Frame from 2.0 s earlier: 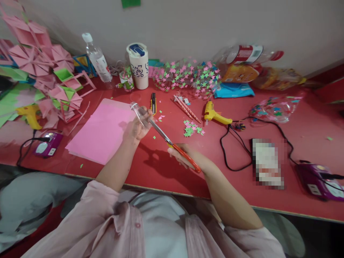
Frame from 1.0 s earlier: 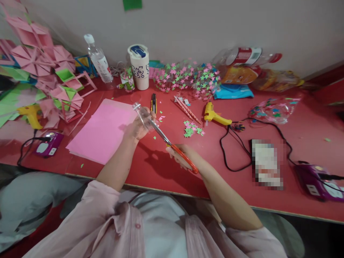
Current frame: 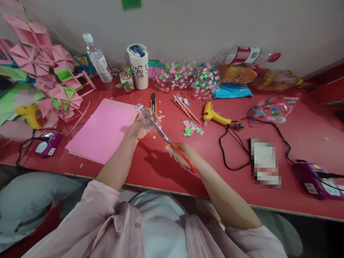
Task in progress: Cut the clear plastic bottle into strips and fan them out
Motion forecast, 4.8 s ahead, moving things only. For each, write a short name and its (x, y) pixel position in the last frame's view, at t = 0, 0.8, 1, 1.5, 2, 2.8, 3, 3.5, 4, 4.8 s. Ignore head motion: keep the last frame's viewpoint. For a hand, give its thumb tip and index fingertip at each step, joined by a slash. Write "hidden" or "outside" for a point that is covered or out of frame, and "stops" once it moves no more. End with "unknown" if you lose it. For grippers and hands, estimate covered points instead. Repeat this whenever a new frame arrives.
clear plastic bottle top: (147, 118) (149, 120) (152, 122) (151, 122) (140, 113) (163, 128) (165, 129) (163, 128) (163, 127) (141, 114)
scissors with red and yellow handles: (170, 143) (170, 143) (172, 143) (171, 143) (170, 142) (184, 131) (187, 130) (184, 131) (179, 134) (173, 144)
left hand: (155, 117)/(150, 114) (156, 120)/(152, 116) (159, 122)/(156, 119) (159, 123)/(156, 119) (150, 113)/(146, 110) (167, 132)/(167, 119) (158, 132)/(168, 119) (167, 133)/(166, 120) (170, 130)/(166, 121) (148, 110)/(144, 110)
right hand: (162, 146)/(172, 155) (162, 146)/(172, 154) (164, 144)/(171, 154) (161, 145)/(172, 154) (164, 143)/(170, 153) (170, 135)/(177, 140) (172, 134)/(180, 140) (169, 135)/(176, 141) (166, 137)/(174, 148) (167, 154)/(179, 156)

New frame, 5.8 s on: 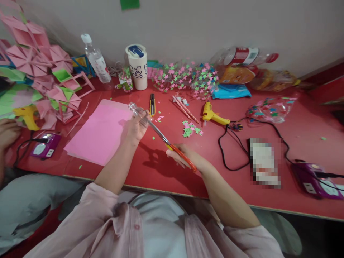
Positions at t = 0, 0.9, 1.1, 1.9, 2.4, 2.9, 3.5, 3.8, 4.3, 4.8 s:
clear plastic bottle top: (140, 115) (139, 114) (139, 112) (143, 114) (146, 116) (148, 118) (149, 118) (151, 118) stops
left hand: (146, 110)/(142, 111) (147, 110)/(142, 111) (147, 110)/(141, 110) (150, 113)/(144, 110) (154, 116)/(148, 111) (156, 117)/(150, 112) (157, 119)/(151, 113) (158, 120)/(153, 114) stops
right hand: (163, 153)/(171, 157) (161, 150)/(170, 158) (158, 150)/(170, 158) (158, 147)/(168, 157) (160, 146)/(169, 156) (160, 145)/(168, 155) (158, 146)/(170, 154) (161, 143)/(168, 154) stops

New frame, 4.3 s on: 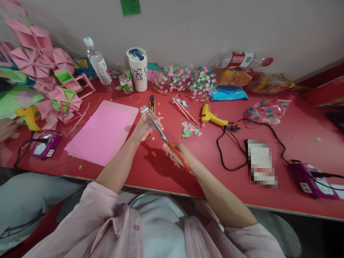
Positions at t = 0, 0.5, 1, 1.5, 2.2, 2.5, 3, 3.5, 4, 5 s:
clear plastic bottle top: (150, 119) (152, 120) (152, 120) (153, 121) (152, 120) (152, 120) (139, 115) (142, 116) stops
scissors with red and yellow handles: (168, 143) (169, 142) (170, 142) (170, 142) (169, 142) (168, 142) (176, 145) (173, 145) (172, 145) (169, 144)
left hand: (157, 121)/(153, 115) (158, 122)/(153, 116) (158, 123)/(153, 115) (160, 123)/(155, 116) (160, 123)/(154, 116) (155, 117)/(150, 115) (144, 110)/(141, 110) (148, 112)/(144, 111) (148, 113)/(144, 111) (150, 115)/(146, 111)
right hand: (161, 143)/(168, 154) (161, 143)/(168, 154) (163, 141)/(169, 154) (161, 142)/(170, 153) (160, 142)/(169, 153) (159, 146)/(166, 155) (168, 150)/(176, 157) (165, 150)/(172, 157) (165, 148)/(173, 157) (161, 147)/(172, 156)

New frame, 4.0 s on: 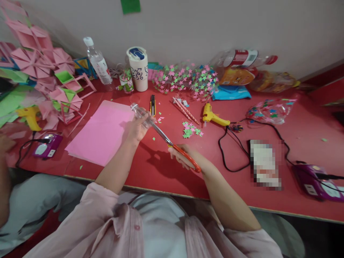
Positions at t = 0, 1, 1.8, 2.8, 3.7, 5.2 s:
clear plastic bottle top: (142, 116) (144, 117) (147, 118) (152, 121) (153, 121) (138, 114)
left hand: (149, 113)/(145, 111) (151, 115)/(146, 111) (155, 118)/(149, 112) (160, 122)/(154, 116) (160, 124)/(155, 117) (143, 109)/(140, 107)

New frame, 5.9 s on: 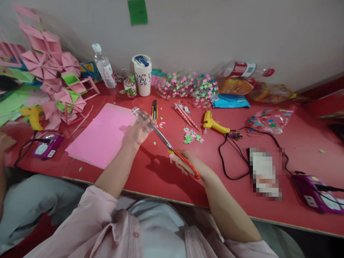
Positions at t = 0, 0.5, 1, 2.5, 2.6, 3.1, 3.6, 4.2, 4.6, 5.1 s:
clear plastic bottle top: (144, 120) (144, 120) (144, 120) (147, 122) (147, 122) (148, 122) (150, 124) (153, 125) (153, 125) (155, 127)
left hand: (151, 117)/(146, 114) (151, 118)/(146, 114) (151, 118)/(146, 114) (154, 123)/(149, 116) (154, 123)/(149, 117) (154, 123)/(150, 116) (157, 125)/(153, 119) (160, 128)/(155, 121) (160, 128)/(155, 121) (162, 129)/(158, 123)

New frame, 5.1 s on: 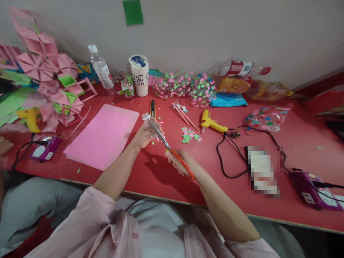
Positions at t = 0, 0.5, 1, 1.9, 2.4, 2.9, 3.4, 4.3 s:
clear plastic bottle top: (153, 127) (153, 127) (154, 128) (149, 123) (149, 124) (152, 124) (158, 136) (169, 120)
scissors with red and yellow handles: (171, 150) (171, 150) (171, 149) (184, 140) (172, 144) (162, 146) (165, 154) (165, 154)
left hand: (159, 129)/(155, 123) (160, 130)/(156, 124) (161, 133)/(157, 125) (150, 124)/(152, 113) (153, 128)/(153, 116) (150, 117)/(155, 112) (160, 129)/(163, 128) (170, 133)/(171, 125)
right hand: (161, 151)/(171, 161) (162, 151)/(171, 161) (160, 152)/(171, 160) (174, 143)/(182, 148) (171, 147)/(174, 140) (162, 151)/(166, 146) (166, 137)/(160, 124) (167, 132)/(167, 126)

